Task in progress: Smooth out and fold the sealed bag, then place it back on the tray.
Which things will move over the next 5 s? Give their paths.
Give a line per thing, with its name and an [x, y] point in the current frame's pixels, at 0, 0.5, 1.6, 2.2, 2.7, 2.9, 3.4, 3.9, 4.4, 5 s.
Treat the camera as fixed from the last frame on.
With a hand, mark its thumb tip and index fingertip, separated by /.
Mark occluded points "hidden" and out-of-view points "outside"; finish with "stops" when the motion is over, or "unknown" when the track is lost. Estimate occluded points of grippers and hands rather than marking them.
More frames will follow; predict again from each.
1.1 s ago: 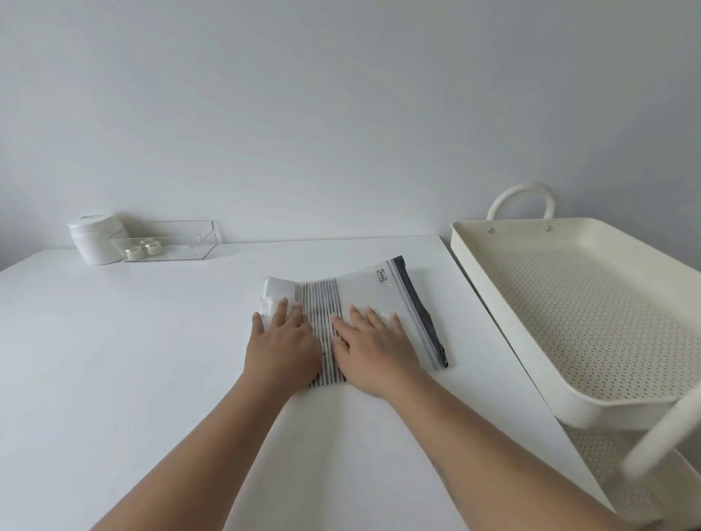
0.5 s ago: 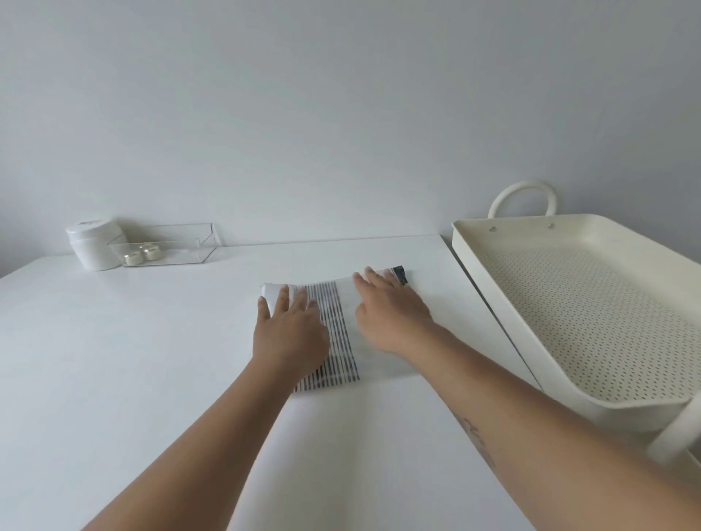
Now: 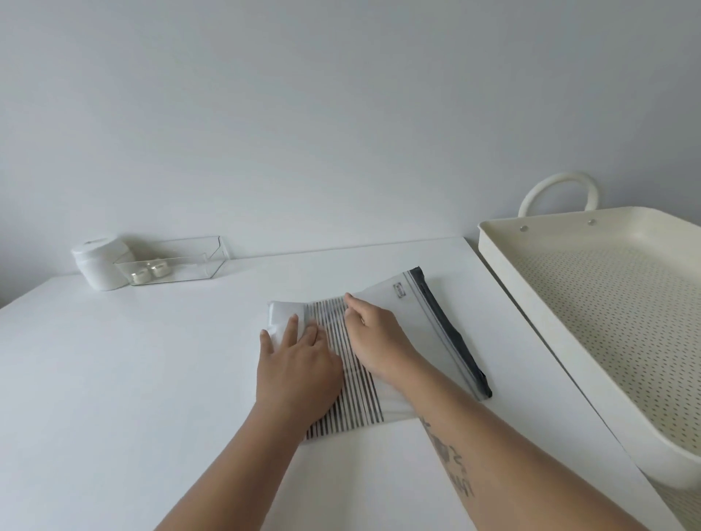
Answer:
clear zip bag with black stripes: [369, 359] [369, 355] [361, 370] [375, 362] [385, 354] [385, 353] [380, 295] [528, 237] outside outside
left hand: [328, 346]/[320, 320] [322, 352]/[316, 327] [333, 332]/[324, 310] [395, 368]/[371, 327] [420, 424]/[395, 384] [380, 400]/[380, 400] [351, 203]/[355, 209] [485, 11]/[499, 20] outside outside
right hand: [348, 310]/[344, 291] [395, 306]/[397, 283] [420, 356]/[429, 340] [419, 399]/[433, 341] [438, 408]/[444, 407] [460, 411]/[446, 417] [433, 191]/[425, 198] [614, 16]/[612, 14] outside outside

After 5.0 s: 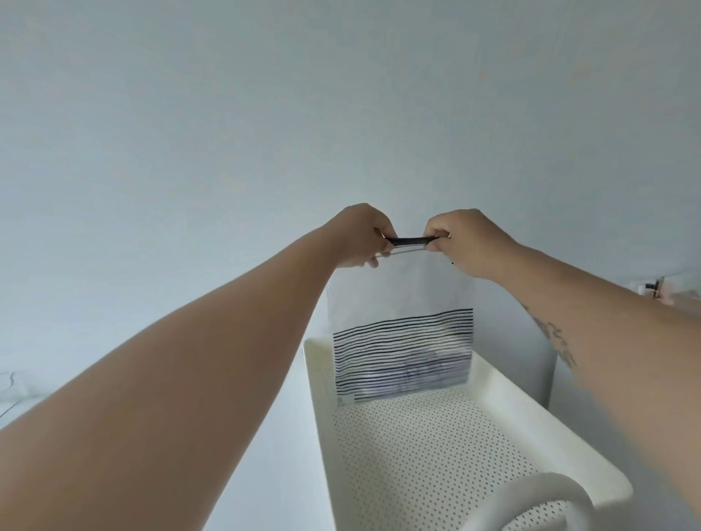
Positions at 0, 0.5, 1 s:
clear zip bag with black stripes: [402, 323] [404, 390] [404, 416]
left hand: [382, 247]/[393, 250] [401, 365]/[409, 367] [408, 461]/[404, 469]
right hand: [432, 243]/[429, 250] [440, 362]/[439, 365] [474, 455]/[453, 457]

